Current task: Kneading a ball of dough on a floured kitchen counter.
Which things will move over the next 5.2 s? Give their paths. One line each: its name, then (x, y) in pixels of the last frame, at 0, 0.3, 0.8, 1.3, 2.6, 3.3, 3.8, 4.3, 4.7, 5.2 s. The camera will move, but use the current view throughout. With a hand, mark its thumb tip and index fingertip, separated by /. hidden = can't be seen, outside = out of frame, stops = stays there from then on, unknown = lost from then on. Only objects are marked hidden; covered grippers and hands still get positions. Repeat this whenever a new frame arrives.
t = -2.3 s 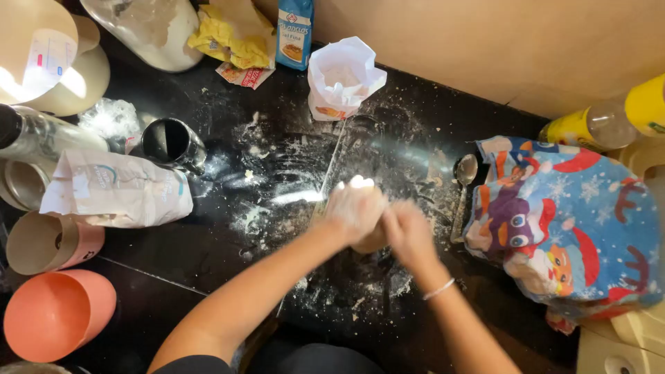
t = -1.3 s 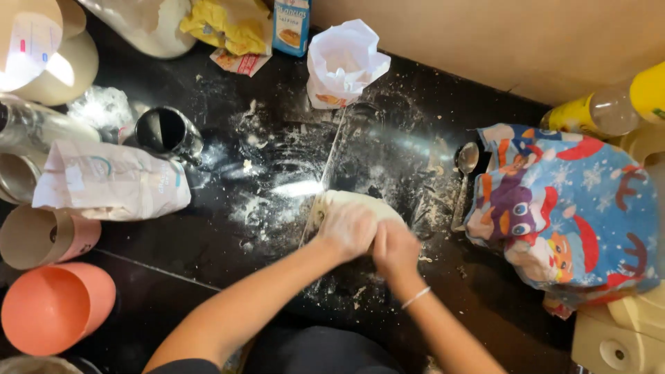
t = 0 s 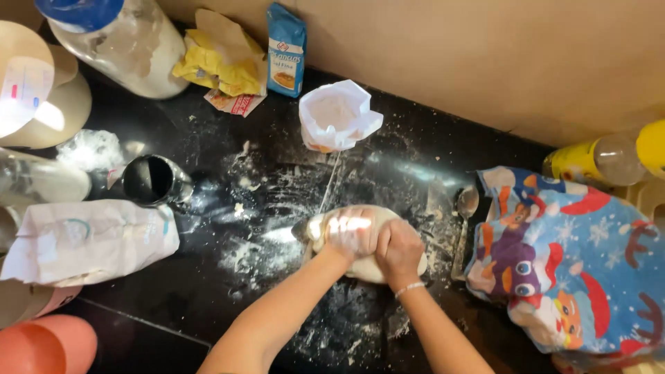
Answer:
pale ball of dough: (366, 244) (373, 220) (359, 260) (373, 219) (361, 271) (360, 264) (381, 230) (370, 249) (372, 237) (380, 235)
left hand: (374, 218)/(370, 212) (389, 181)/(382, 185) (360, 263)/(355, 264) (391, 187)/(382, 188) (370, 273)/(359, 273) (363, 217)/(353, 249) (419, 165)/(403, 162) (401, 218)/(387, 227) (422, 192)/(392, 210) (410, 201)/(403, 220)
right hand: (386, 227)/(388, 242) (401, 185)/(400, 195) (371, 270)/(375, 277) (401, 192)/(401, 202) (374, 274)/(378, 275) (351, 287)/(378, 268) (370, 276)/(394, 261) (363, 289)/(384, 288) (368, 280)/(381, 280) (372, 286)/(384, 290)

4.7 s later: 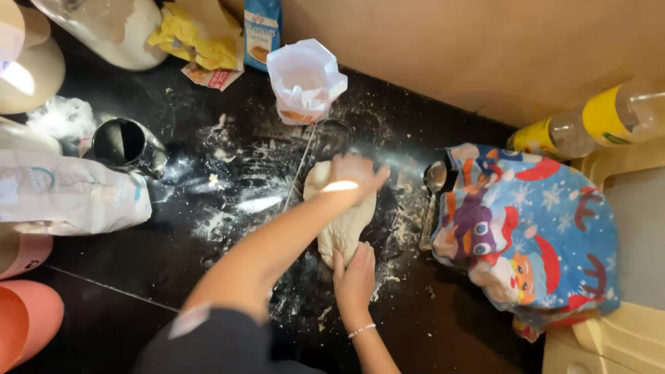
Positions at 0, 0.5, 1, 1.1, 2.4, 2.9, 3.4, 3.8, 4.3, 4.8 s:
pale ball of dough: (343, 210) (350, 208) (354, 200) (349, 220) (340, 227) (341, 246) (358, 181) (344, 236) (340, 206) (348, 255)
left hand: (389, 166)/(363, 185) (378, 175)/(372, 194) (366, 155)/(356, 168) (347, 191)/(341, 188) (346, 195)/(347, 179) (325, 280)/(336, 245) (364, 142)/(361, 149) (370, 213)/(357, 228) (351, 194)/(357, 191) (345, 252)/(336, 252)
right hand: (338, 252)/(351, 252) (342, 257)/(353, 261) (387, 163)/(382, 158) (369, 196)/(369, 200) (352, 209)/(356, 218) (348, 284)/(346, 260) (386, 157)/(387, 168) (379, 211)/(364, 191) (363, 183)/(359, 162) (351, 255)/(351, 268)

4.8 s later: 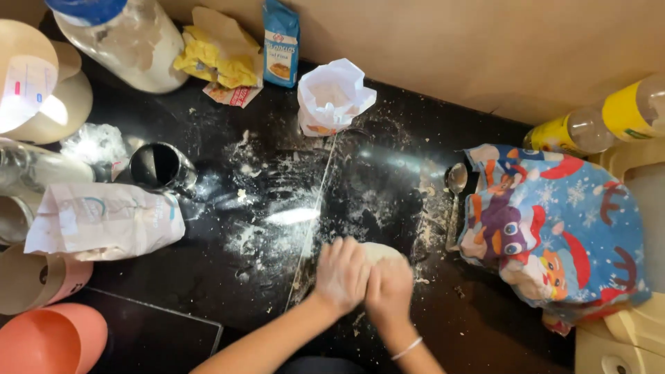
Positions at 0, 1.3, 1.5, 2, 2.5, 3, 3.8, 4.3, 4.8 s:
pale ball of dough: (371, 267) (365, 263) (353, 258) (364, 228) (341, 256) (364, 218) (358, 257) (375, 198) (366, 248)
left hand: (368, 265)/(358, 265) (352, 289)/(343, 287) (338, 252)/(324, 234) (369, 206)/(366, 197) (360, 283)/(348, 261) (386, 189)/(384, 178) (364, 265)/(365, 263) (369, 137)/(385, 150) (379, 272)/(383, 239)
right hand: (374, 267)/(375, 279) (362, 304)/(350, 292) (380, 272)/(378, 251) (380, 205)/(382, 191) (362, 278)/(361, 272) (393, 188)/(392, 197) (376, 248)/(360, 231) (392, 162)/(391, 180) (380, 272)/(385, 272)

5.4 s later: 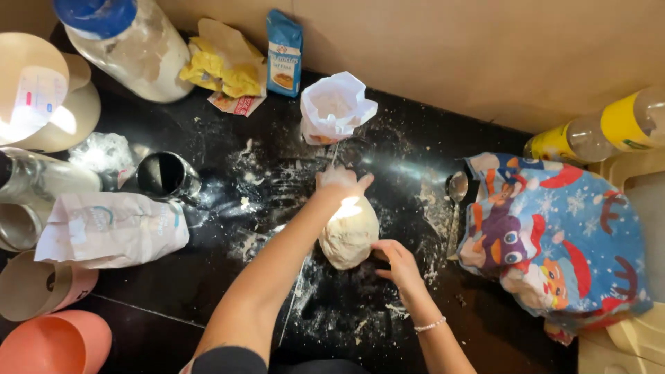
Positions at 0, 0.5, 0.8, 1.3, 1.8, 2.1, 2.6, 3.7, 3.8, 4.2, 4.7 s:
pale ball of dough: (348, 231) (349, 247) (339, 248) (346, 246) (331, 196) (323, 193) (398, 246) (335, 219) (345, 217) (359, 244) (364, 231)
left hand: (374, 174)/(351, 182) (370, 273)/(357, 236) (334, 271)/(335, 256) (373, 296)/(352, 238) (327, 199)/(314, 178) (315, 193)/(309, 178) (405, 289)/(413, 275) (332, 218)/(311, 200) (349, 213)/(324, 193) (341, 239)/(337, 224) (359, 235)/(358, 231)
right hand: (383, 242)/(370, 246) (344, 103)/(349, 108) (309, 108)/(314, 111) (331, 105)/(329, 112) (396, 203)/(393, 204) (390, 207)/(391, 206) (330, 219)/(329, 215) (351, 215)/(353, 214) (348, 210)/(357, 212) (385, 249)/(382, 231) (369, 244)/(374, 241)

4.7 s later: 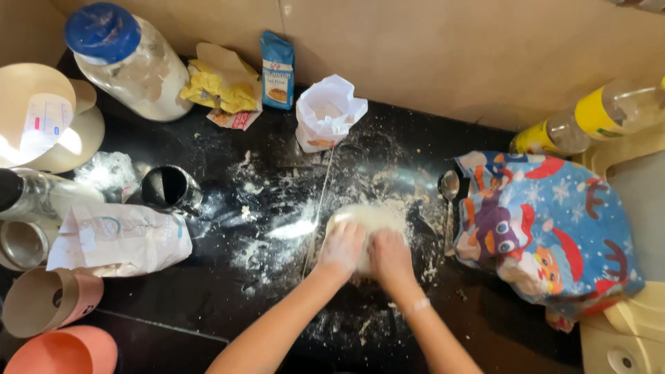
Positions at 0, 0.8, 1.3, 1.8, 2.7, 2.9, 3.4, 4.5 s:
pale ball of dough: (366, 235) (364, 265) (367, 234) (364, 248) (372, 223) (366, 238) stops
left hand: (361, 239)/(360, 235) (370, 237)/(362, 220) (372, 205)/(363, 198) (366, 231)/(360, 235) (381, 178)/(370, 192) (369, 228)/(362, 235) (373, 211)/(365, 215) (373, 211)/(366, 209)
right hand: (371, 248)/(376, 244) (373, 253)/(369, 241) (375, 208)/(378, 206) (368, 225)/(375, 240) (391, 180)/(385, 197) (374, 219)/(380, 235) (377, 221)/(378, 231) (380, 215)/(384, 226)

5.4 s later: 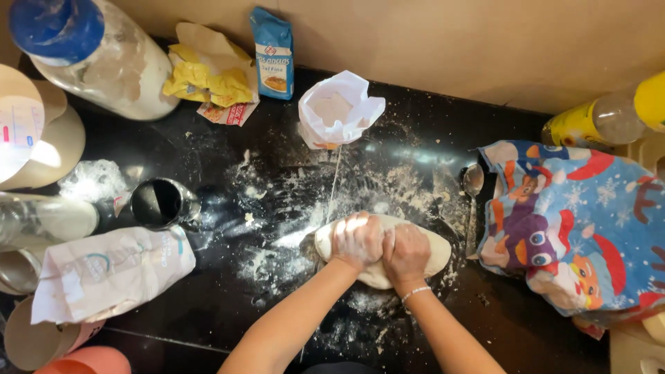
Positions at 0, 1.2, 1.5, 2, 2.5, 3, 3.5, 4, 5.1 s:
pale ball of dough: (381, 248) (370, 244) (373, 232) (368, 270) (379, 268) (384, 220) (388, 274) (393, 210) (373, 223)
left hand: (382, 230)/(378, 216) (377, 188)/(371, 183) (389, 159)/(378, 156) (358, 239)/(361, 248) (382, 244)/(378, 241) (400, 170)/(380, 181) (395, 267)/(383, 269) (398, 166)/(387, 169) (391, 223)/(379, 229)
right hand: (389, 233)/(393, 245) (396, 260)/(399, 280) (392, 263)/(400, 285) (366, 241)/(366, 243) (380, 256)/(377, 235) (391, 181)/(390, 192) (389, 280)/(389, 263) (413, 185)/(413, 182) (391, 214)/(395, 209)

